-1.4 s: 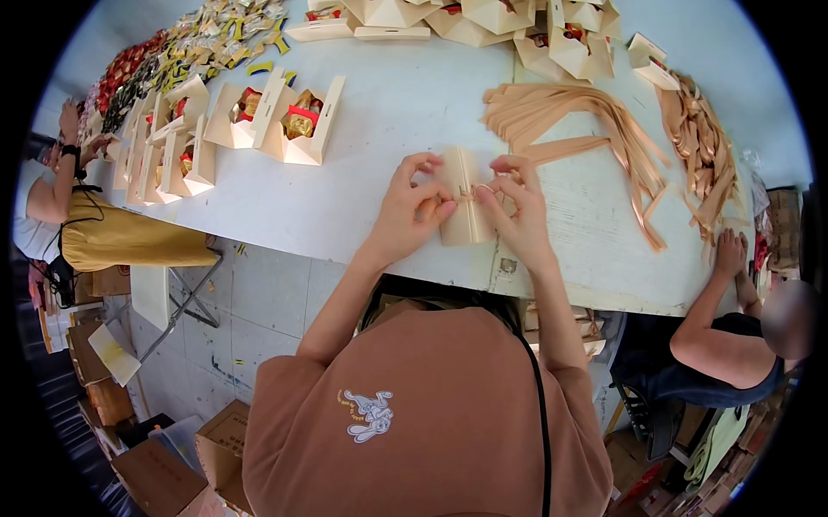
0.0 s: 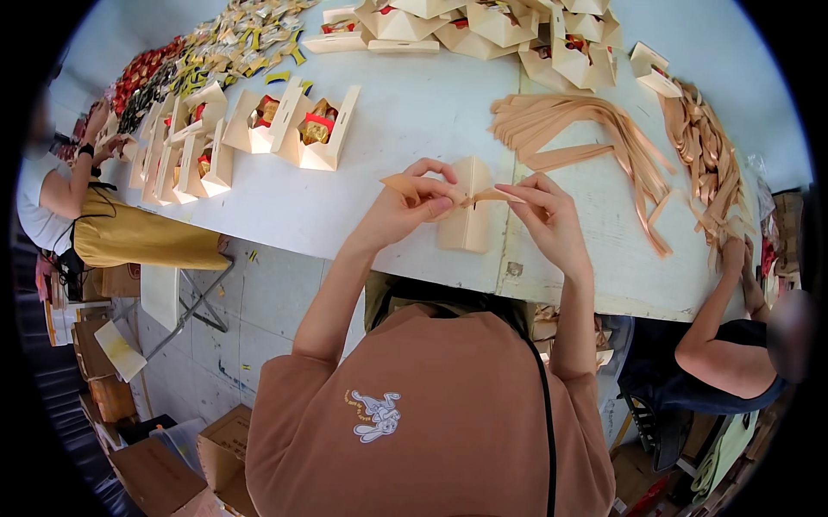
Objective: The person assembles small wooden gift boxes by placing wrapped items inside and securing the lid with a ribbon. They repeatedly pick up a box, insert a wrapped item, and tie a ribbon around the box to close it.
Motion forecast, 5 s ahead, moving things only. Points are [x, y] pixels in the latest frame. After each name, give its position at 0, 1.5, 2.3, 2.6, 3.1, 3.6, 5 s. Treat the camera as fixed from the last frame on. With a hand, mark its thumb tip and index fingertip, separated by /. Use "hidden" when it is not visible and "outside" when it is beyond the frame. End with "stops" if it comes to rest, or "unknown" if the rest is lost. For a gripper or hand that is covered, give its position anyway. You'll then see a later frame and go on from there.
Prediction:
cream gift box: [466, 204] [474, 217] [511, 248] [600, 374] hidden hidden hidden
cream gift box: [316, 131] [316, 131] [316, 131] [316, 131] [333, 138] [403, 153] [413, 173]
peach satin ribbon: [468, 199] [478, 213] [523, 242] [608, 377] hidden hidden hidden
peach satin ribbon: hidden hidden hidden hidden hidden [530, 154] [483, 166]
left hand: [450, 201]/[458, 201] [469, 216]/[449, 212] [493, 241]/[474, 232] [487, 235]/[489, 214] [366, 154]/[365, 140] [428, 184]/[429, 172] [433, 170]/[436, 169]
right hand: [515, 206]/[502, 186] [484, 220]/[499, 216] [556, 252]/[557, 259] [639, 375]/[634, 377] [536, 157]/[530, 144] [499, 162]/[499, 152] [464, 171]/[473, 192]

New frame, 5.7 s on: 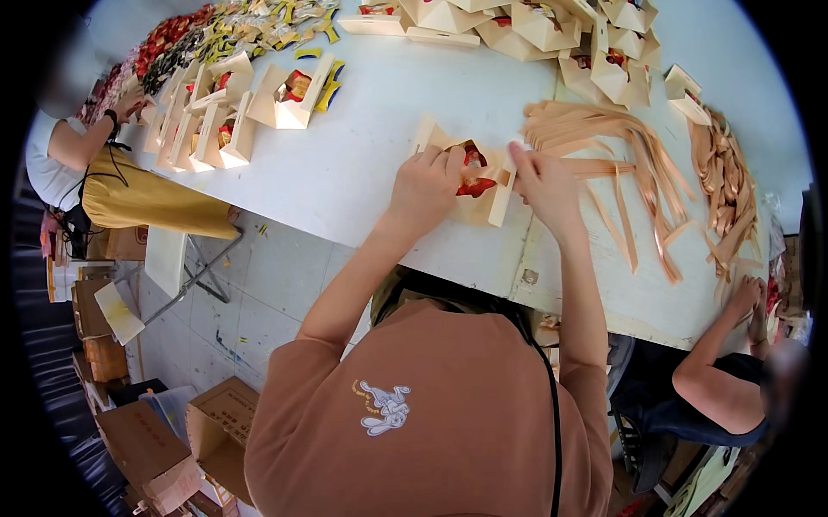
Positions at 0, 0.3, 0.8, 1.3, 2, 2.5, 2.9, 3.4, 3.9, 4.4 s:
cream gift box: [468, 174] [486, 181] [480, 182] [487, 180] [494, 179] [496, 184] [493, 182] [490, 188] [499, 196] [496, 194]
peach satin ribbon: [507, 173] [496, 173] [487, 151] [484, 161] [484, 173] [497, 171] [492, 173] [497, 173] [501, 178] [495, 186]
left hand: [449, 172]/[453, 161] [423, 154]/[420, 145] [438, 137]/[439, 135] [450, 174]/[457, 145] [408, 162]/[411, 151] [452, 170]/[443, 159] [454, 181]/[447, 173] [459, 178]/[455, 169] [454, 179]/[453, 181] [439, 179]/[435, 184]
right hand: [513, 156]/[524, 182] [529, 163]/[541, 184] [458, 139]/[464, 136] [462, 155]/[474, 160] [445, 165]/[464, 173] [556, 179]/[568, 143] [514, 90]/[513, 88] [566, 127]/[555, 104] [541, 175]/[546, 153] [543, 184]/[558, 206]

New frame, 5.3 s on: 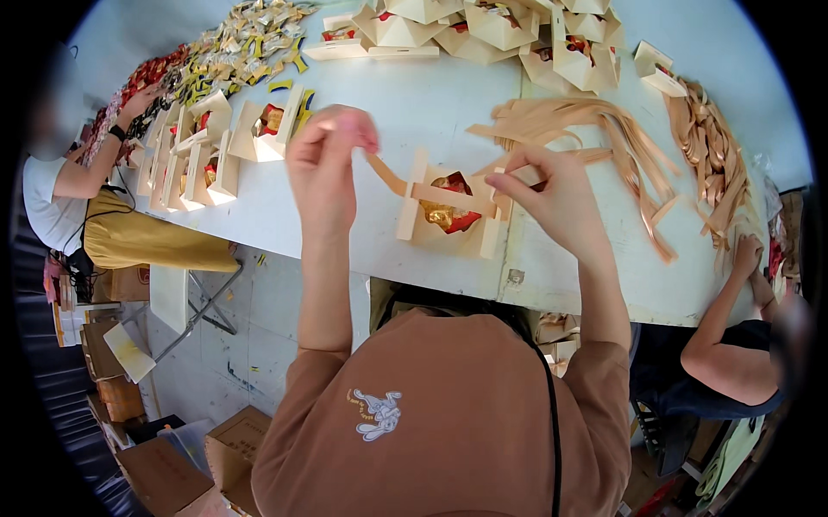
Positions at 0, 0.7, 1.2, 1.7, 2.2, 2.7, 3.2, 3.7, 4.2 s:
cream gift box: [452, 209] [464, 221] [469, 228] [472, 231] [468, 232] [470, 235] [476, 231] [477, 225] [471, 235]
peach satin ribbon: [452, 198] [476, 202] [480, 209] [482, 215] [476, 212] [475, 217] [483, 215] [486, 254] [477, 256]
left hand: [382, 129]/[391, 143] [484, 183]/[499, 170] [495, 179]/[495, 172] [499, 193]/[499, 186] [490, 184]/[490, 178] [492, 190]/[492, 184] [489, 172]/[493, 169] [469, 242]/[479, 219] [454, 275]/[462, 234]
right hand: [494, 175]/[517, 184] [482, 204]/[505, 142] [488, 227]/[494, 194] [481, 226]/[479, 192] [482, 228]/[477, 195] [490, 223]/[483, 198] [499, 228]/[498, 200] [495, 255]/[491, 241] [499, 263]/[495, 252]

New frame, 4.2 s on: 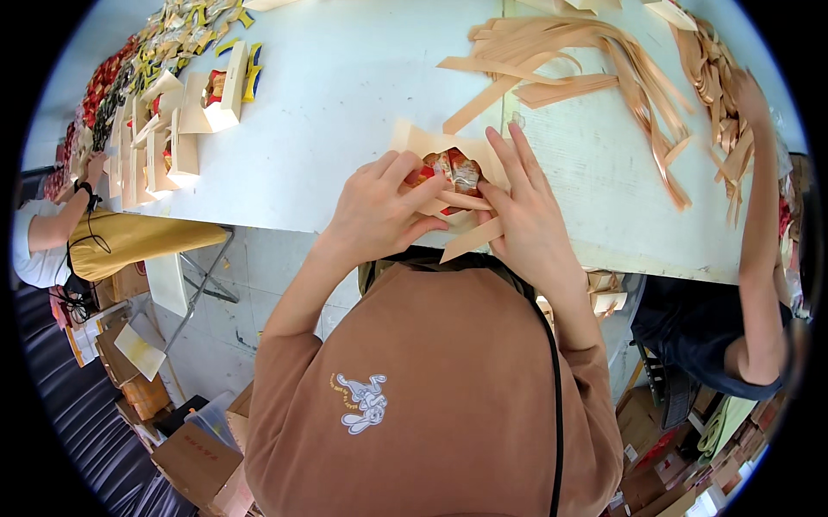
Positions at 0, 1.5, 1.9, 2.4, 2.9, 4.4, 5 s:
cream gift box: [454, 178] [452, 195] [450, 195] [449, 197] [448, 188] [445, 163] [475, 164]
peach satin ribbon: [463, 203] [454, 227] [454, 225] [454, 226] [452, 215] [445, 145] [470, 149]
left hand: [438, 226]/[442, 180] [418, 232]/[410, 231] [429, 238]/[409, 228] [430, 239]/[404, 229] [428, 225]/[406, 217] [281, 122]/[323, 122] [477, 135]/[490, 105]
right hand: [490, 210]/[484, 197] [463, 242]/[462, 186] [465, 243]/[461, 180] [467, 245]/[461, 180] [461, 235]/[462, 169] [599, 95]/[575, 88] [468, 124]/[462, 69]

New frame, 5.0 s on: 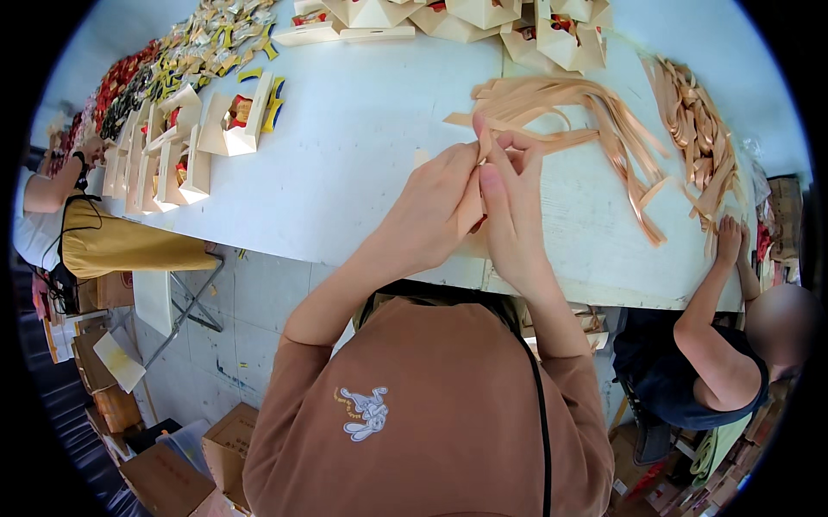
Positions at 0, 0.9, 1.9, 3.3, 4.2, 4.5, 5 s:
peach satin ribbon: [472, 194] [475, 188] [466, 202] [468, 199] [479, 200] [493, 192] [488, 214]
left hand: [479, 183]/[490, 157] [469, 172]/[470, 170] [455, 215]/[447, 189] [448, 208]/[442, 207] [461, 215]/[467, 210] [475, 207]/[485, 192] [470, 206]/[454, 204]
right hand: [473, 173]/[470, 127] [490, 155]/[469, 160] [461, 252]/[506, 176] [487, 208]/[487, 182] [511, 184]/[511, 183] [525, 157]/[535, 157] [496, 221]/[495, 205]

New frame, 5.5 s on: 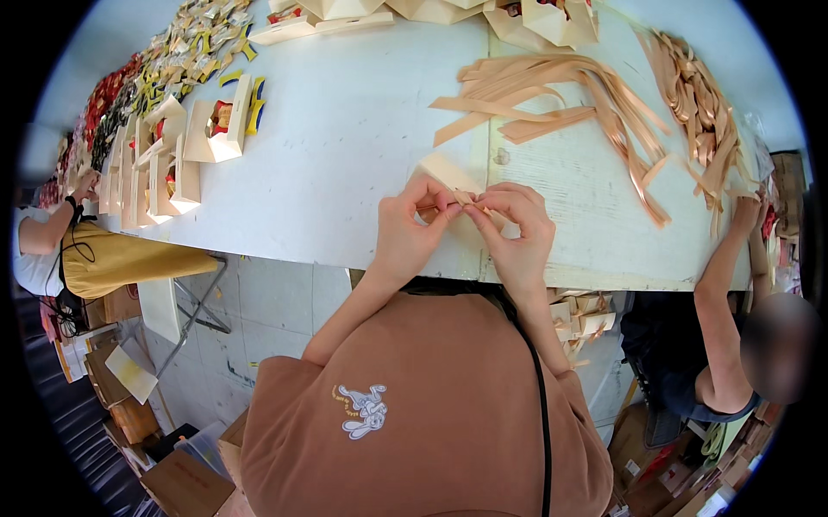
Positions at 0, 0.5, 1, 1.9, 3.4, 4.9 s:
cream gift box: [459, 196] [473, 214] [601, 342] hidden hidden hidden
cream gift box: [216, 124] [216, 124] [216, 124] [315, 155] [385, 166] [404, 189]
peach satin ribbon: [464, 202] [482, 212] [598, 348] hidden hidden hidden
peach satin ribbon: hidden hidden hidden [482, 118] [479, 165] [408, 157]
left hand: [455, 205]/[441, 205] [472, 208]/[444, 201] [513, 292]/[527, 262] [352, 202]/[348, 179] [417, 208]/[420, 188] [362, 151]/[363, 152]
right hand: [472, 209]/[484, 205] [493, 214]/[497, 217] [629, 357]/[625, 360] [480, 137]/[476, 127] [439, 175]/[434, 179] [419, 134]/[426, 126]

